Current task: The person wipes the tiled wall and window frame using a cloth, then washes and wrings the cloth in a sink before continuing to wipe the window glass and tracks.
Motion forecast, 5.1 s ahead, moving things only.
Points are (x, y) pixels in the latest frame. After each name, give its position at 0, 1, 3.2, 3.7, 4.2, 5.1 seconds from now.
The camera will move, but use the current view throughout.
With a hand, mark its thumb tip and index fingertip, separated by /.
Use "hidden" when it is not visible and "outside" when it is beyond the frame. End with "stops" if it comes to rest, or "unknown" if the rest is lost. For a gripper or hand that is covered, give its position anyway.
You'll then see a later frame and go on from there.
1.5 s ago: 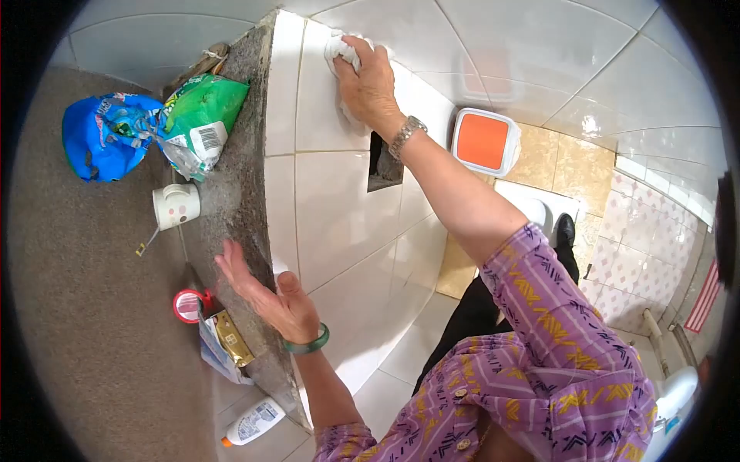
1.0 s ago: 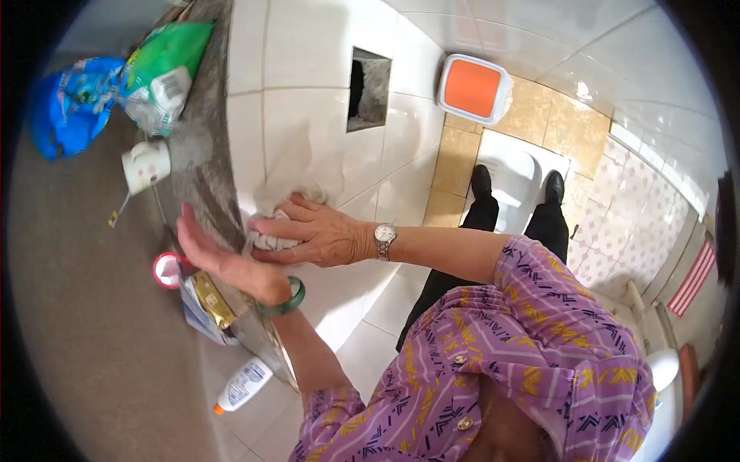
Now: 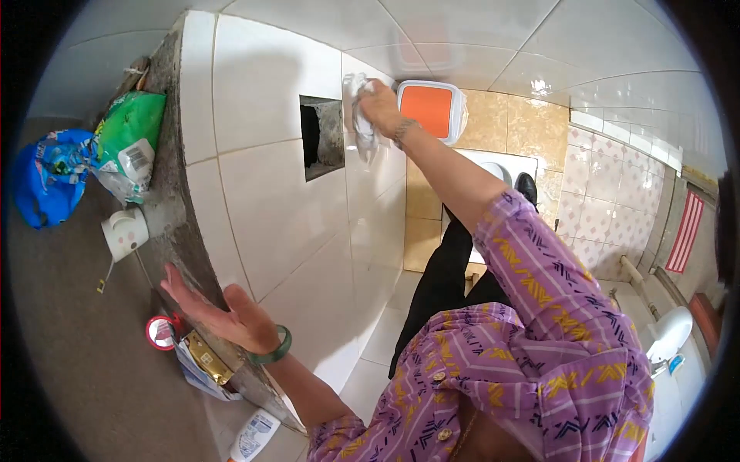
white cloth: (362, 113) (326, 115) (253, 212) (250, 109) (496, 13) (691, 94)
left hand: (223, 288)/(170, 271) (236, 275)/(182, 264) (241, 279)/(182, 265) (233, 272)/(182, 263) (235, 271)/(186, 262) unknown
right hand: (353, 92)/(362, 82) (325, 107)/(326, 81) (281, 229)/(243, 203) (264, 113)/(263, 77) (537, 6)/outside unknown

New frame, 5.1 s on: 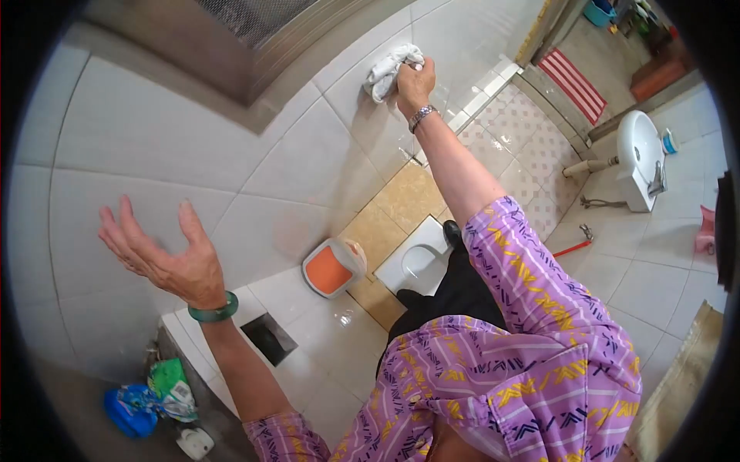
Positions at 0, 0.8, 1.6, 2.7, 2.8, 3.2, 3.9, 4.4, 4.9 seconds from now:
white cloth: (390, 70) outside outside (68, 124) (81, 66) hidden hidden hidden hidden
sliding frosted glass window pane: hidden (241, 5) (241, 5) hidden hidden outside hidden hidden hidden
left hand: (178, 206)/(125, 200) (165, 210)/(106, 238) (187, 156)/(112, 195) (182, 166)/(109, 208) (181, 165)/(109, 208) (182, 149)/(104, 193) (160, 209)/(102, 248) unknown
right hand: (393, 67)/(402, 55) outside unknown

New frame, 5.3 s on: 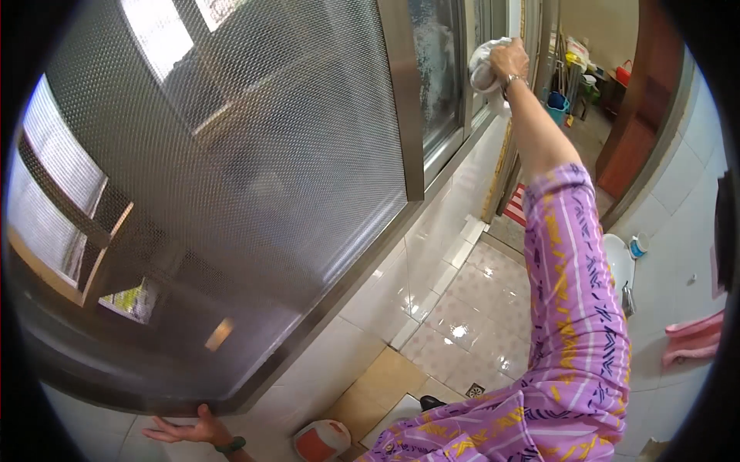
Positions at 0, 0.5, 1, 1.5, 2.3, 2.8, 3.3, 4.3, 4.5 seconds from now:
white cloth: (488, 69) (462, 91) (477, 53) (83, 71) (219, 181) (410, 161) (410, 201) (458, 260) (451, 278)
sliding mesh window screen: (237, 167) (237, 167) (237, 167) (237, 167) (237, 167) (237, 167) (237, 167) (284, 245) (354, 191)
sliding frosted glass window pane: (347, 115) (348, 115) (452, 29) outside outside outside hidden hidden hidden
left hand: (201, 402)/(147, 413) (204, 402)/(150, 413) (212, 401)/(154, 412) (213, 379)/(156, 387) (210, 356)/(155, 359) (216, 349)/(175, 354) (233, 347)/(190, 363) (257, 315)/(205, 330) (339, 271)/(288, 261)
right hand: (495, 44)/(502, 37) (463, 73)/(459, 47) (484, 33)/(493, 21) unknown

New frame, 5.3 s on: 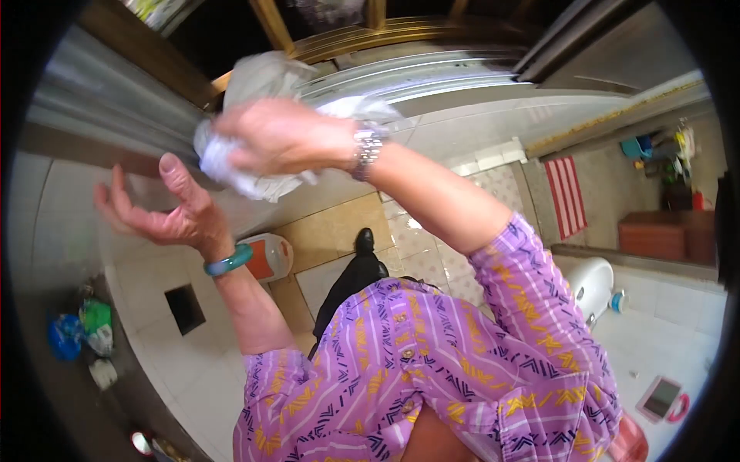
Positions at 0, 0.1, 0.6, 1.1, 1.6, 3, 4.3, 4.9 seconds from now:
white cloth: (254, 144) (256, 140) (434, 84) (292, 136) (334, 124) (360, 107) (245, 122) (279, 138)
left hand: (169, 149)/(122, 166) (172, 140)/(120, 168) (184, 142)/(116, 183) (181, 146)/(120, 178) (183, 151)/(114, 185) (173, 171)/(109, 187) (184, 161)/(117, 190) (183, 154)/(118, 182)
right hand: (238, 147)/(230, 120) (244, 159)/(247, 141) (424, 85)/(427, 70) (287, 120)/(299, 107) (314, 107)/(326, 98) (359, 95)/(360, 89) (258, 94)/(251, 86) (270, 139)/(276, 128)

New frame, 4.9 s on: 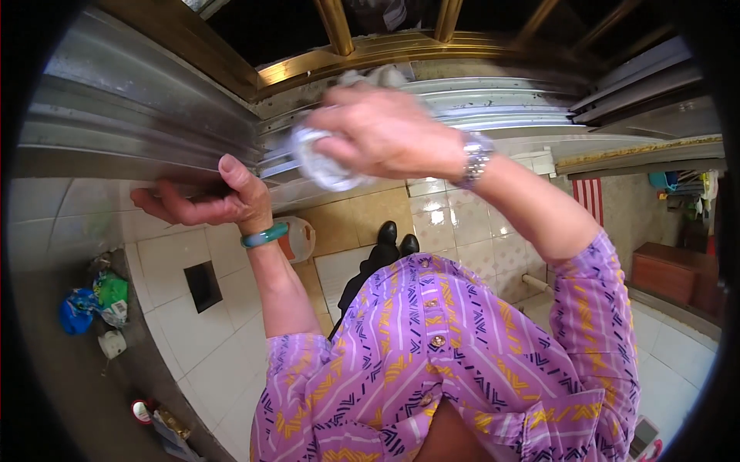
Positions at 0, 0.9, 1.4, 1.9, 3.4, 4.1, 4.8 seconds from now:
white cloth: (333, 144) (420, 69) outside hidden hidden hidden hidden
left hand: (227, 154)/(151, 179) (234, 155)/(170, 177) (234, 153)/(176, 171) (286, 146)/(231, 129) outside outside outside
right hand: (324, 145)/(329, 131) (420, 33)/(416, 17) outside unknown

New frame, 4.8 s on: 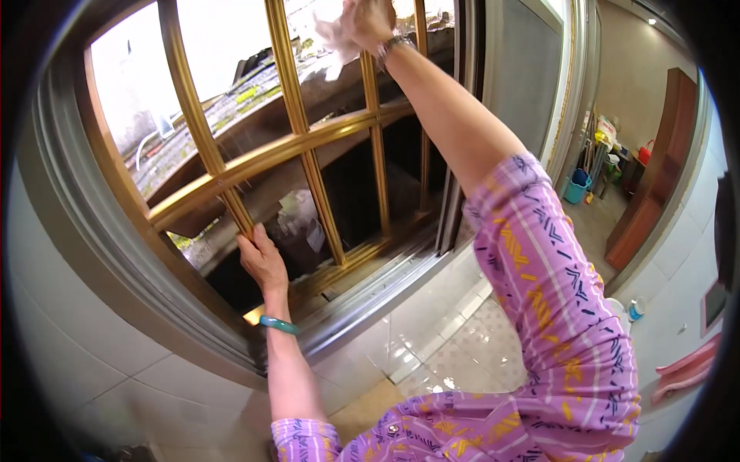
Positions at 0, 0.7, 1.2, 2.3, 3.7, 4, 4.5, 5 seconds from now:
white cloth: (343, 35) (325, 140) (394, 18) (383, 119) (327, 156) (272, 183) (280, 187) (259, 209)
right hand: (334, 17)/(347, 8) (335, 134)/(341, 119) outside (384, 104)/(390, 107) (326, 151)/(306, 130) (266, 176)/(260, 159) (268, 177)/(274, 170) (242, 198)/(228, 181)

